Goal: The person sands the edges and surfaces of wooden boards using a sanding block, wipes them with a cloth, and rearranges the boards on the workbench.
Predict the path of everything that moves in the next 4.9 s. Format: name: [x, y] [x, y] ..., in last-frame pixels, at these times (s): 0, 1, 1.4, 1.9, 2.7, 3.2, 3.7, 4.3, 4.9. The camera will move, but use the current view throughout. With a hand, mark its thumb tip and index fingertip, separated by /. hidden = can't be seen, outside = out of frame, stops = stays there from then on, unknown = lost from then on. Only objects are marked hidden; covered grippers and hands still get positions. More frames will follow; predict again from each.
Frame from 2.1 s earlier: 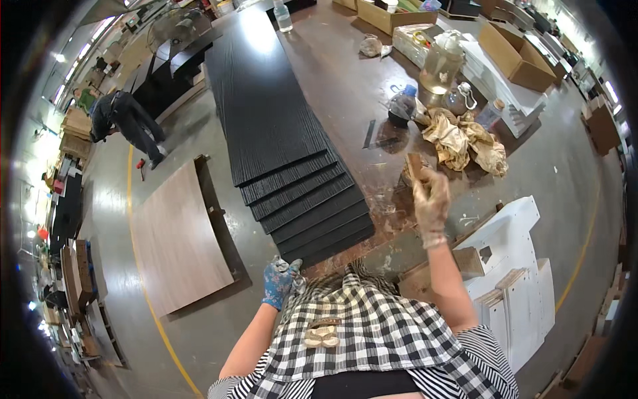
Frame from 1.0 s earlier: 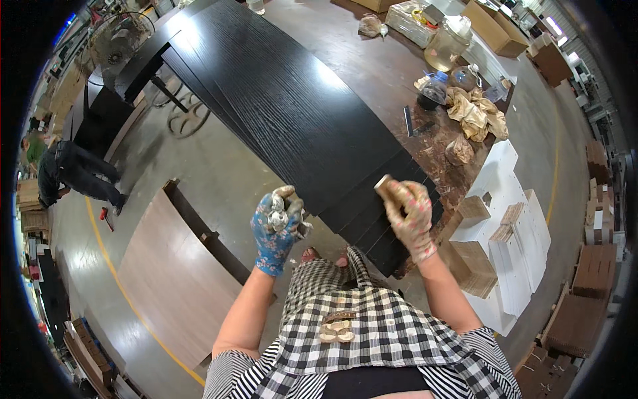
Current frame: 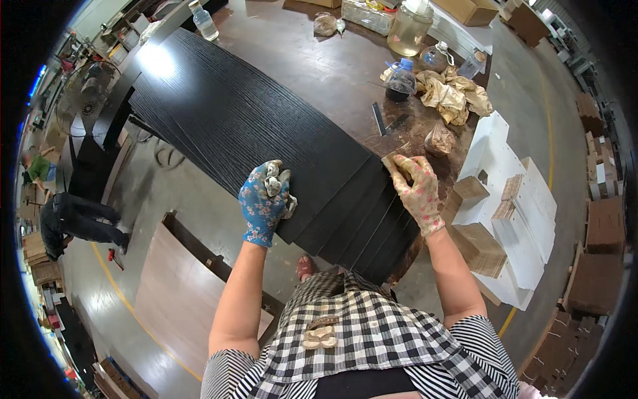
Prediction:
wooden sanding block: [395, 169] [326, 272] [335, 262] [338, 272] [309, 247] [356, 198] [399, 149] [345, 248] [395, 179]
crumpled gray-white cloth: [280, 191] [290, 182] [278, 187] [277, 191] [280, 192] [278, 194] [269, 196] [266, 197] [264, 200]
left hand: [285, 173]/[279, 164] [294, 169]/[287, 159] [284, 166]/[283, 157] [283, 163]/[282, 155] [285, 164]/[287, 156] [282, 169]/[283, 160] [275, 174]/[273, 164] [269, 174]/[266, 163] [268, 174]/[266, 164]
right hand: [393, 171]/[396, 160] [332, 274]/[326, 268] [333, 273]/[331, 265] [338, 275]/[333, 270] [320, 258]/[310, 249] [354, 211]/[352, 201] [397, 158]/[402, 144] [343, 259]/[343, 248] [396, 189]/[398, 175]

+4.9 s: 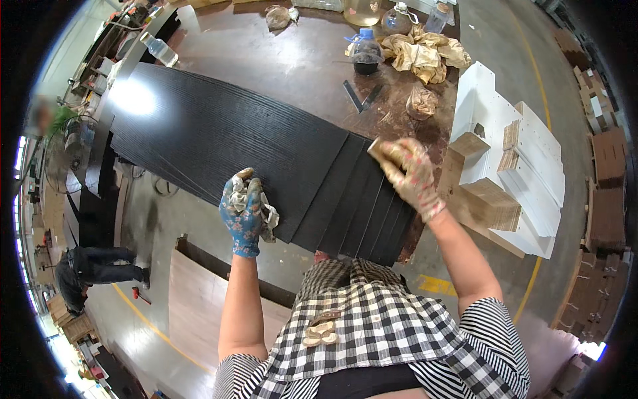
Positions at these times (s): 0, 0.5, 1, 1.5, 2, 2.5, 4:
wooden sanding block: [383, 154] [346, 266] [398, 155] [388, 175] [376, 209] [370, 237] [404, 164]
crumpled gray-white cloth: [256, 207] [261, 202] [261, 200] [258, 206] [255, 208] [262, 204] [287, 191]
left hand: [254, 181]/[249, 171] [264, 176]/[256, 165] [262, 176]/[256, 166] [260, 182]/[253, 171] [255, 184]/[250, 173] [265, 181]/[256, 170] [289, 174]/[282, 164]
right hand: [386, 165]/[385, 149] [353, 267]/[346, 258] [393, 168]/[398, 155] [387, 179]/[392, 168] [375, 215]/[379, 202] [367, 250]/[368, 240] [399, 165]/[406, 159]

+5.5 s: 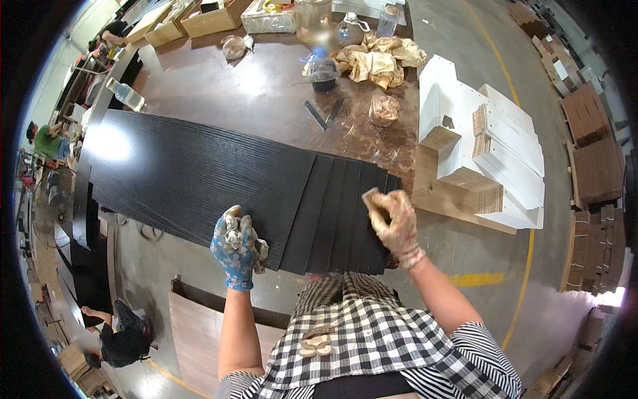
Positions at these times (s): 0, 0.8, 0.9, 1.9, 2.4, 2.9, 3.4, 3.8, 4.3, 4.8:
wooden sanding block: [375, 202] [360, 277] [363, 278] [362, 188] [368, 170] [386, 161] [397, 168] [394, 173] [380, 240] [378, 272]
crumpled gray-white cloth: [248, 239] [251, 235] [251, 233] [291, 154] [292, 153] [290, 154] [287, 153] [289, 156] [288, 149] [289, 144]
left hand: [244, 216]/[237, 206] [248, 211]/[241, 201] [247, 210]/[240, 199] [302, 131]/[292, 124] [302, 133]/[292, 126] [300, 131]/[291, 125] [298, 129]/[290, 123] [296, 129]/[289, 123] [298, 126]/[289, 117] [299, 121]/[288, 112]
right hand: [373, 203]/[378, 196] [359, 284]/[354, 274] [361, 287]/[359, 279] [361, 188]/[365, 179] [364, 176]/[370, 170] [382, 163]/[389, 159] [392, 173]/[399, 169] [390, 177]/[399, 171] [373, 250]/[382, 241] [372, 276]/[383, 269]

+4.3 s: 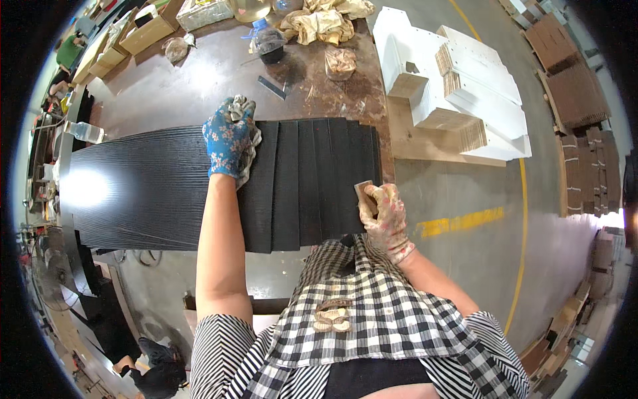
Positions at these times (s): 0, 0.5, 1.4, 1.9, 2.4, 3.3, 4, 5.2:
wooden sanding block: [367, 198] [373, 230] [374, 232] [366, 240] [378, 196] [389, 234] [376, 157] [377, 228]
crumpled gray-white cloth: [247, 133] [248, 128] [246, 129] [249, 131] [246, 133] [241, 134] [240, 143] [246, 130]
right hand: [363, 210]/[369, 198] [369, 237]/[377, 226] [370, 240]/[373, 233] [366, 244]/[368, 235] [374, 197]/[381, 191] [383, 240]/[390, 230] [373, 160]/[378, 153] [374, 231]/[379, 222]

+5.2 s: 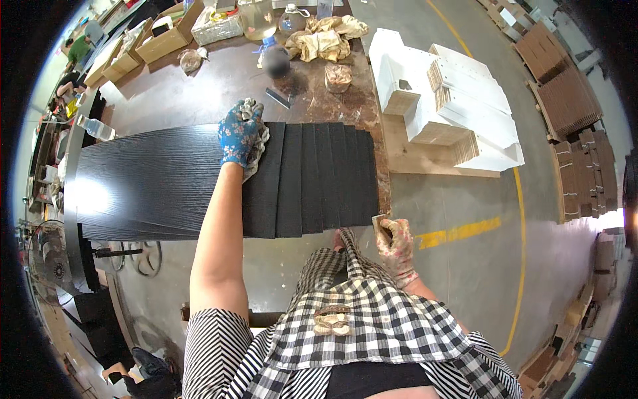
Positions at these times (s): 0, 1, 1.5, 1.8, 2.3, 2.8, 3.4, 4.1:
wooden sanding block: [383, 228] [378, 122] [347, 134] [349, 147] [322, 116] [299, 96] [242, 104] [254, 102]
crumpled gray-white cloth: [256, 135] [263, 152] [288, 155] [286, 153] [280, 151] [284, 160] [292, 149] [329, 157]
left hand: [261, 108]/[251, 104] [264, 116]/[262, 112] [286, 123]/[282, 116] [283, 124]/[279, 116] [283, 123]/[278, 114] [277, 124]/[284, 118] [237, 99]/[246, 94] [258, 107]/[257, 97]
right hand: [380, 232]/[384, 222] [369, 124]/[374, 120] [342, 133]/[348, 130] [344, 148]/[351, 144] [319, 119]/[323, 115] [300, 104]/[306, 95] [293, 146]/[292, 107] [323, 166]/[326, 137]

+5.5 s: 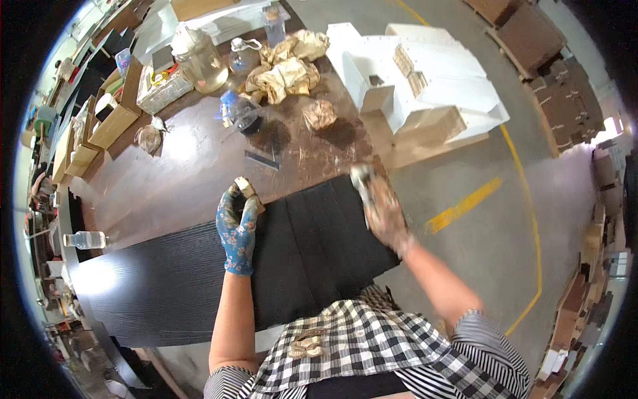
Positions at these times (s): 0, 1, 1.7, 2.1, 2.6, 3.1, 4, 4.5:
wooden sanding block: [247, 192] [252, 184] [254, 185] [254, 187] [248, 188] [246, 189] [233, 176] [234, 173]
crumpled gray-white cloth: [364, 186] [364, 279] [323, 262] [325, 272] stops
left hand: [251, 198]/[242, 181] [257, 192]/[251, 178] [254, 193]/[253, 173] [252, 192]/[255, 175] [239, 191]/[245, 172] [243, 191]/[245, 172] [233, 180]/[229, 166] [238, 177]/[235, 164]
right hand: [365, 205]/[366, 182] [375, 288]/[365, 277] [344, 279]/[339, 254] [344, 198]/[351, 198] [338, 189]/[346, 194] [337, 187]/[341, 190] [295, 150]/[279, 145] [306, 150]/[302, 146]

